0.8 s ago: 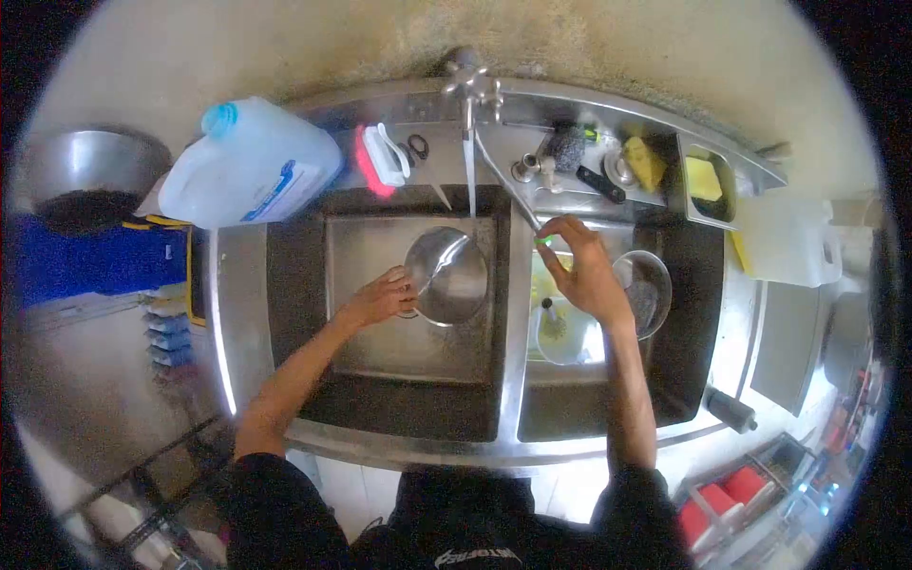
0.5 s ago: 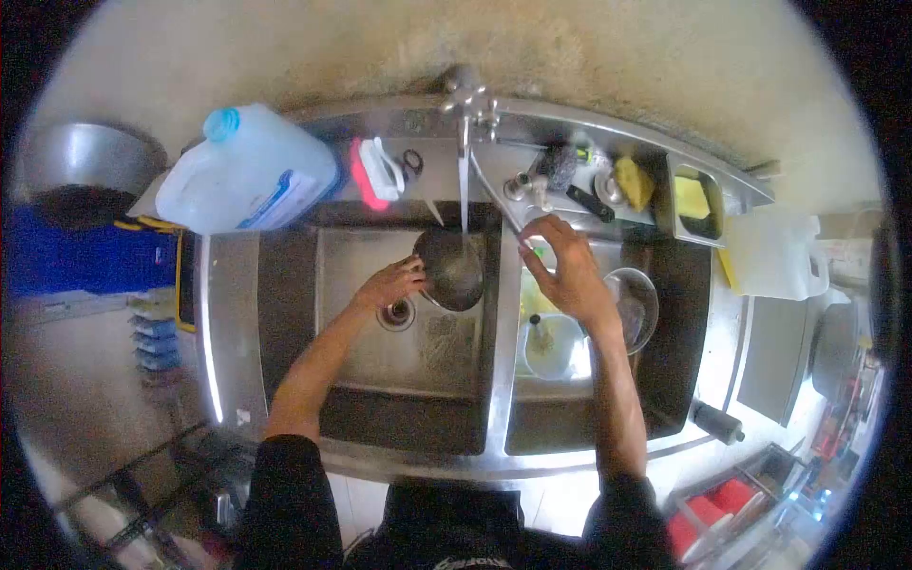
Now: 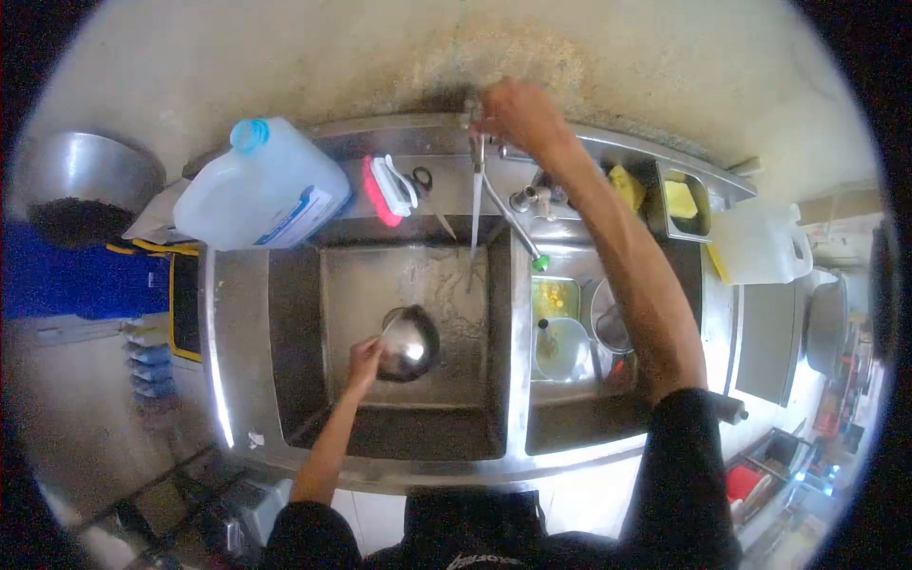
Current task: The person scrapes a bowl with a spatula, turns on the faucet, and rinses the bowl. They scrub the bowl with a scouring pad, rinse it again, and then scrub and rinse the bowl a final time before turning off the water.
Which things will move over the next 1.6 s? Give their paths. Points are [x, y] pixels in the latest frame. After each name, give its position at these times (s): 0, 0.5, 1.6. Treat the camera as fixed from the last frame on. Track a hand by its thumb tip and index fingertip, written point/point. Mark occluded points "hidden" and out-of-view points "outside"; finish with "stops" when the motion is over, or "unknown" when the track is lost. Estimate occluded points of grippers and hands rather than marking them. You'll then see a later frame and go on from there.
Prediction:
stainless steel mixing bowl: [408, 343] [279, 343] outside
left hand: [382, 337]/[384, 342] [327, 402]/[309, 411] outside
right hand: [473, 117]/[486, 100] [518, 320]/[541, 293] outside

